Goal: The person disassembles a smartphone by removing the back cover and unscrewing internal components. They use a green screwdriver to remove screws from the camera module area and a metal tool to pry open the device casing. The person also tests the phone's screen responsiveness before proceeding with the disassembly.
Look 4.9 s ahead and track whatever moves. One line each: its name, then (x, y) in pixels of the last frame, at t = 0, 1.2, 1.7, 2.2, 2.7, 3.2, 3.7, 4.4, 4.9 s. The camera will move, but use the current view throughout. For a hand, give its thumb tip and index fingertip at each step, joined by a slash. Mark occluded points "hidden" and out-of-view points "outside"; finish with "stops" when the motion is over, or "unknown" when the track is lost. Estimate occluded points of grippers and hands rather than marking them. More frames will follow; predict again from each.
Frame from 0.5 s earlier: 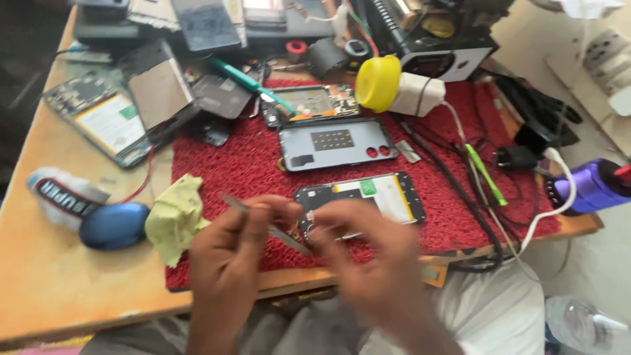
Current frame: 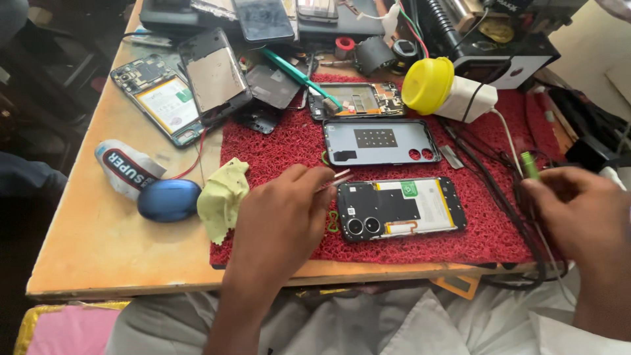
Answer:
green screwdriver: (531, 176) (360, 175) (360, 172) (359, 169) (355, 165) (344, 148) (361, 149) (374, 150) (382, 151)
left hand: (332, 190)/(327, 180) (319, 195)/(318, 190) (313, 200)/(318, 192) (313, 198)/(316, 195) (311, 197)/(312, 196) (311, 200)/(310, 200) (309, 196)/(308, 198) (311, 190)/(315, 186) (317, 196)/(317, 194)
right hand: (536, 185)/(543, 182) (367, 183)/(394, 181) (359, 183)/(389, 173) (365, 157)/(373, 159) (360, 150)/(364, 144) (347, 159)/(336, 140) (360, 153)/(361, 141) (365, 156)/(359, 138) (368, 154)/(368, 142)

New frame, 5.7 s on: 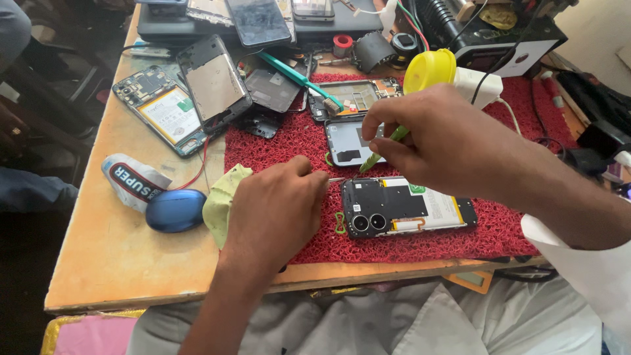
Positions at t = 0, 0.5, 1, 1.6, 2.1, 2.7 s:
green screwdriver: (385, 147) (386, 145) (382, 146) (393, 143) (393, 145) (399, 142)
metal tweezers: (334, 180) (341, 184) (342, 183) (346, 180) (348, 179) (350, 175)
left hand: (325, 186)/(314, 194) (330, 189)/(320, 194) (326, 191)/(323, 194) (333, 190)/(332, 188) (336, 187)/(337, 183) (337, 185)/(338, 181)
right hand: (375, 150)/(372, 138) (380, 145)/(377, 131) (372, 149)/(371, 133) (387, 145)/(379, 129) (385, 149)/(378, 128) (395, 134)/(389, 122)

